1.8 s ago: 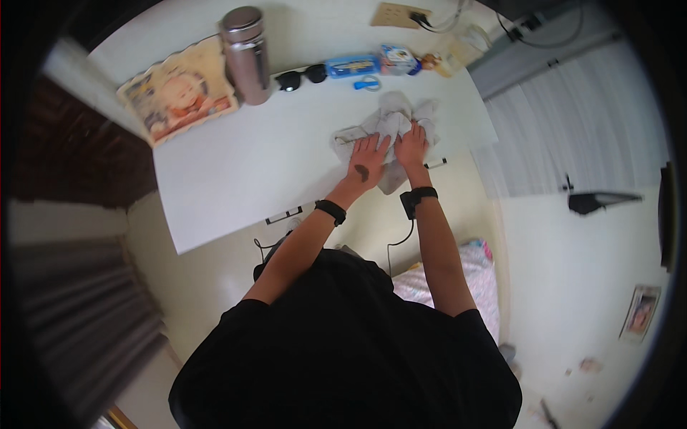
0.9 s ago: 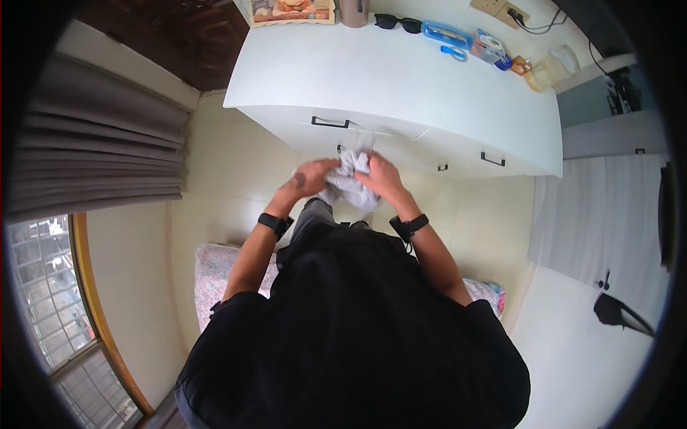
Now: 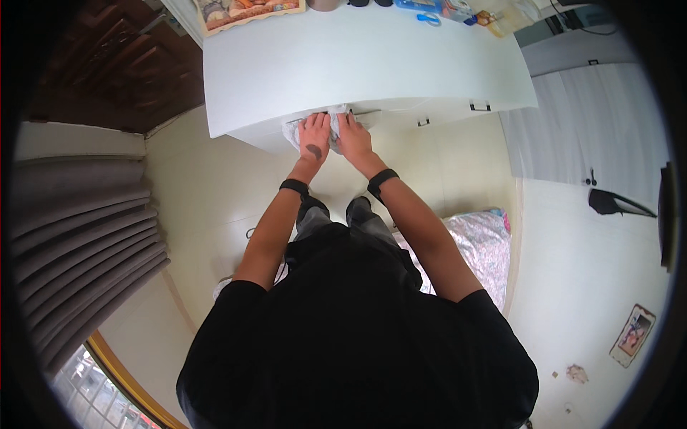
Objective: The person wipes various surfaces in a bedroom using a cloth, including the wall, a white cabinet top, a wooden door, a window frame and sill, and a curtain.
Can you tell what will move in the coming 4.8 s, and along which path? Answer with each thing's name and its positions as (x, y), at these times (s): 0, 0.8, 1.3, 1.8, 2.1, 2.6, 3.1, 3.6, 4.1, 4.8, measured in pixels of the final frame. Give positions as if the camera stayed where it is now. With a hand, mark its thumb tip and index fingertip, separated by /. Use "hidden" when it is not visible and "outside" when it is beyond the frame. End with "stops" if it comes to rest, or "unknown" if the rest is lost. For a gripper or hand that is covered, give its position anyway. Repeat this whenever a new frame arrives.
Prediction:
light grey cloth: (331, 125) (346, 174) (360, 189) (275, 217) (265, 178) (341, 153) (411, 152) (347, 183) (356, 178) (341, 180)
white drawer with black handle: (322, 114) (339, 147) stops
left hand: (322, 133)/(327, 119) (340, 190)/(342, 166) (344, 194)/(356, 178) (250, 223)/(252, 203) (267, 202)/(263, 179) (344, 186)/(350, 160) (402, 181)/(418, 168) (340, 197)/(346, 184) (345, 195)/(356, 180) (329, 197)/(342, 180)
right hand: (340, 137)/(341, 115) (370, 180)/(364, 171) (380, 199)/(378, 183) (295, 221)/(287, 204) (286, 188)/(277, 183) (376, 173)/(371, 162) (435, 173)/(434, 163) (378, 193)/(370, 186) (379, 199)/(374, 187) (348, 173)/(357, 151)

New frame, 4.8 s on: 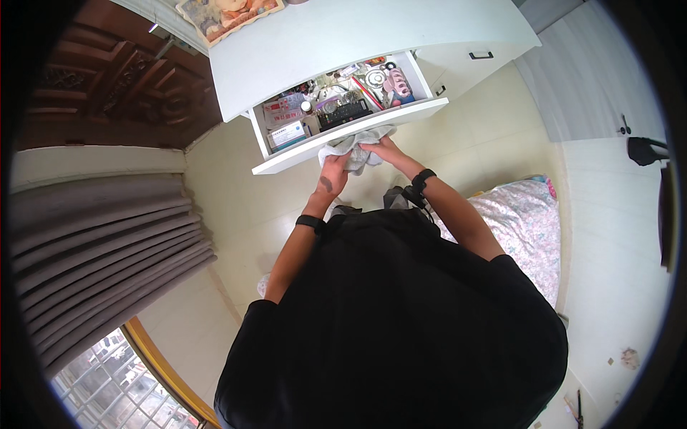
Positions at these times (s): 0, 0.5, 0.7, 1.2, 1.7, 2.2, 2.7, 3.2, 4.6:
light grey cloth: (354, 150) (359, 153) (357, 154) (358, 153) (348, 158) (371, 157) (389, 139) (391, 123) (503, 41)
left hand: (344, 167)/(352, 148) (347, 165)/(345, 153) (345, 165)/(346, 150) (345, 164)/(346, 151) (350, 179)/(351, 161) (357, 140)/(349, 138) (375, 131)/(373, 122) (379, 121)/(377, 113) (514, 69)/(512, 45)
right hand: (359, 143)/(368, 123) (368, 156)/(373, 142) (366, 152)/(371, 138) (371, 162)/(367, 146) (365, 156)/(359, 139) (378, 142)/(376, 122) (398, 134)/(397, 116) (401, 122)/(401, 102) (514, 53)/(517, 42)

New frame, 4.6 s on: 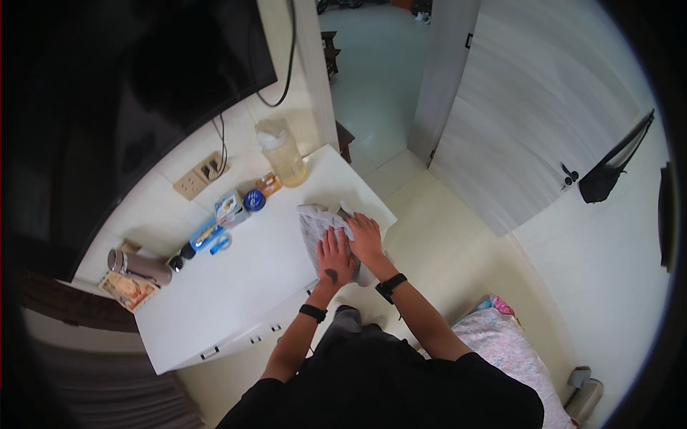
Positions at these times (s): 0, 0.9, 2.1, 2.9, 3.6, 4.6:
light grey cloth: (328, 231) (361, 227) (359, 221) (345, 207) (383, 224) (547, 87)
left hand: (353, 255)/(339, 229) (362, 232)/(354, 212) (378, 236)/(345, 221) (362, 223)/(334, 208) (377, 228)/(367, 210) (534, 95)/(543, 89)
right hand: (348, 234)/(347, 218) (374, 217)/(357, 203) (367, 214)/(350, 200) (351, 201)/(340, 184) (394, 215)/(387, 201) (558, 109)/(560, 95)

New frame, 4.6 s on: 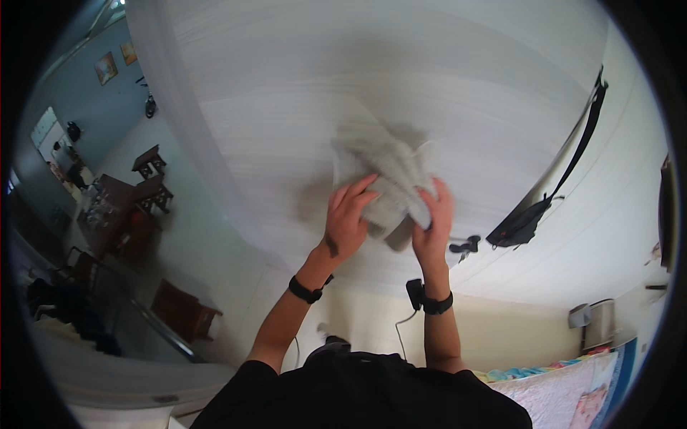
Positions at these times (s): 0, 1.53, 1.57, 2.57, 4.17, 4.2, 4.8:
light grey cloth: (386, 177) (446, 133) (452, 137) (281, 130) (510, 169) (512, 171) (427, 138)
left hand: (361, 210)/(377, 192) (458, 168)/(464, 150) (467, 171)/(472, 153) (280, 155)/(280, 140) (525, 189)/(530, 179) (528, 190)/(532, 181) (441, 172)/(445, 152)
right hand: (422, 213)/(420, 186) (470, 159)/(465, 159) (476, 162)/(472, 163) (287, 150)/(280, 149) (531, 187)/(524, 193) (533, 189)/(526, 195) (448, 157)/(445, 169)

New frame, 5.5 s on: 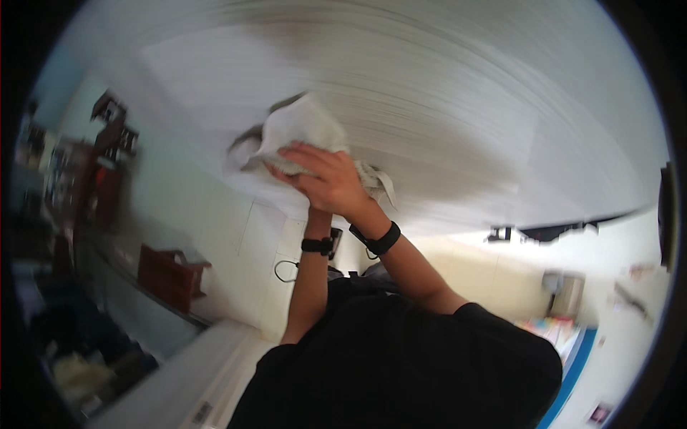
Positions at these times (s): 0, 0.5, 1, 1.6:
light grey cloth: (306, 134) (385, 170) (507, 228) (477, 286)
left hand: (335, 172)/(317, 156) (399, 202)/(383, 176) (487, 227)/(496, 215) (481, 268)/(490, 267)
right hand: (301, 179)/(301, 181) (363, 198)/(360, 198) (502, 242)/(509, 232) (486, 275)/(486, 268)

